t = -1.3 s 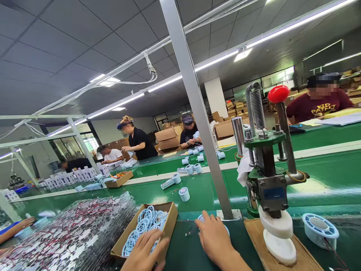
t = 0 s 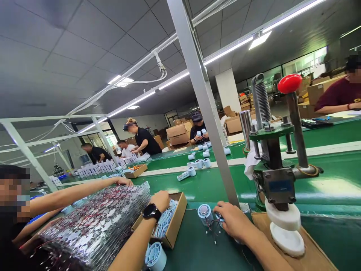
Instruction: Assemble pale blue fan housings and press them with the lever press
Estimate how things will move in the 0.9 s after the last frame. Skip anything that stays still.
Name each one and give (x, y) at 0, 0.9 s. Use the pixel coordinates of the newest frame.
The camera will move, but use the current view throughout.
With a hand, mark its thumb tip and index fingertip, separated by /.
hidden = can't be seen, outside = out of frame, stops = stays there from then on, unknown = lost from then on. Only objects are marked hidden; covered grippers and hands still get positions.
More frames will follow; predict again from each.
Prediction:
pale blue fan housing with wires: (220, 218) (216, 231)
left hand: (175, 201)/(171, 199) (194, 258)/(207, 256)
right hand: (226, 224)/(215, 217) (218, 240)/(211, 229)

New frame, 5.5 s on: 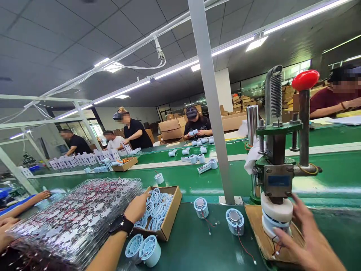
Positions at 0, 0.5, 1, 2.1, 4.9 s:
pale blue fan housing with wires: (276, 225) (289, 215) outside outside outside
pale blue fan housing with wires: (235, 221) (235, 221) (235, 221) outside (253, 201)
pale blue slotted ring cover: hidden (290, 212) outside outside outside
pale blue slotted ring cover: hidden (178, 205) (221, 265) outside (247, 198)
left hand: (148, 200)/(153, 197) (173, 209)/(176, 207) outside/(221, 248) outside/(249, 241) (256, 205)/(244, 192)
right hand: (278, 223)/(294, 193) (280, 213)/(310, 196) (360, 233)/outside outside/(258, 251) (299, 56)/(281, 35)

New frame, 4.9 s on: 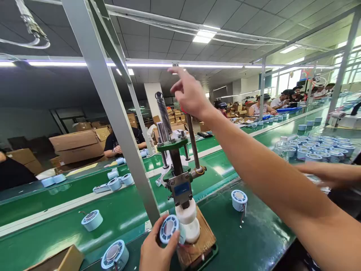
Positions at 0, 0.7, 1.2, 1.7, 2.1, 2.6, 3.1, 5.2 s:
press lever with red knob: (185, 110) (186, 109) (187, 116) (188, 122) (189, 114) stops
pale blue fan housing with wires: (172, 231) (188, 229) (188, 243) (188, 243) (188, 243) (208, 227) (234, 218) (234, 218)
pale blue fan housing with wires: (115, 256) (115, 256) (115, 256) (115, 256) (115, 256) (115, 256) (115, 256) outside
pale blue fan housing with wires: (92, 220) (92, 220) (92, 220) (102, 225) outside outside stops
pale blue slotted ring cover: (169, 228) hidden hidden hidden hidden (208, 224) (233, 213) (233, 213)
left hand: (177, 233)/(169, 220) (201, 233)/(193, 212) (104, 208)/(104, 198) (114, 219)/(112, 212) (105, 261)/(101, 254) outside outside outside
right hand: (183, 98)/(171, 80) (184, 103)/(168, 97) unknown

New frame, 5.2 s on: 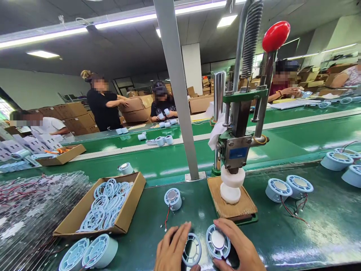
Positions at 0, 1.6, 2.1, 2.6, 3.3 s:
press lever with red knob: (276, 37) (264, 41) hidden hidden (264, 52)
pale blue fan housing with wires: (218, 242) (221, 182) (230, 189) (230, 189) (237, 192)
pale blue fan housing with wires: (173, 199) (173, 199) (173, 199) (186, 200) (203, 214)
pale blue slotted ring cover: (191, 249) (221, 179) hidden hidden (237, 187)
left hand: (191, 259)/(188, 224) (231, 188)/(223, 170) (213, 189)/(209, 173) (188, 204)/(184, 184) (109, 204)/(109, 203)
right hand: (222, 251)/(214, 224) outside unknown

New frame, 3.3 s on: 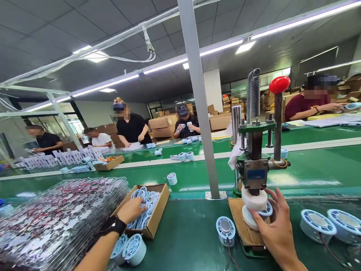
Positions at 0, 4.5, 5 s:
pale blue fan housing with wires: (261, 213) (292, 209) (292, 209)
pale blue fan housing with wires: (172, 178) (172, 178) (201, 173)
pale blue slotted ring cover: (262, 209) (293, 205) (293, 205)
left hand: (146, 205)/(145, 204) (196, 180)/(197, 175) (205, 170)/(202, 168)

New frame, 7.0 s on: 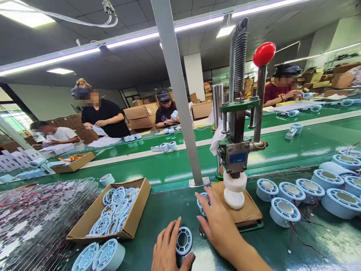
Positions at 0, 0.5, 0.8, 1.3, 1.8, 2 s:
pale blue fan housing with wires: (204, 203) (208, 241) (209, 239) (209, 240) (206, 220) (215, 194)
pale blue slotted ring cover: (183, 240) (208, 238) (209, 236) (208, 237) (207, 217) (215, 191)
left hand: (185, 250)/(181, 220) (210, 253)/(197, 219) (214, 250)/(206, 217) (215, 248)/(204, 215) (210, 229)/(204, 207) (222, 202)/(215, 183)
right hand: (206, 214)/(196, 194) (214, 259)/(208, 216) (215, 255)/(209, 212) (214, 257)/(207, 214) (274, 123)/(260, 86) (279, 19)/(257, 4)

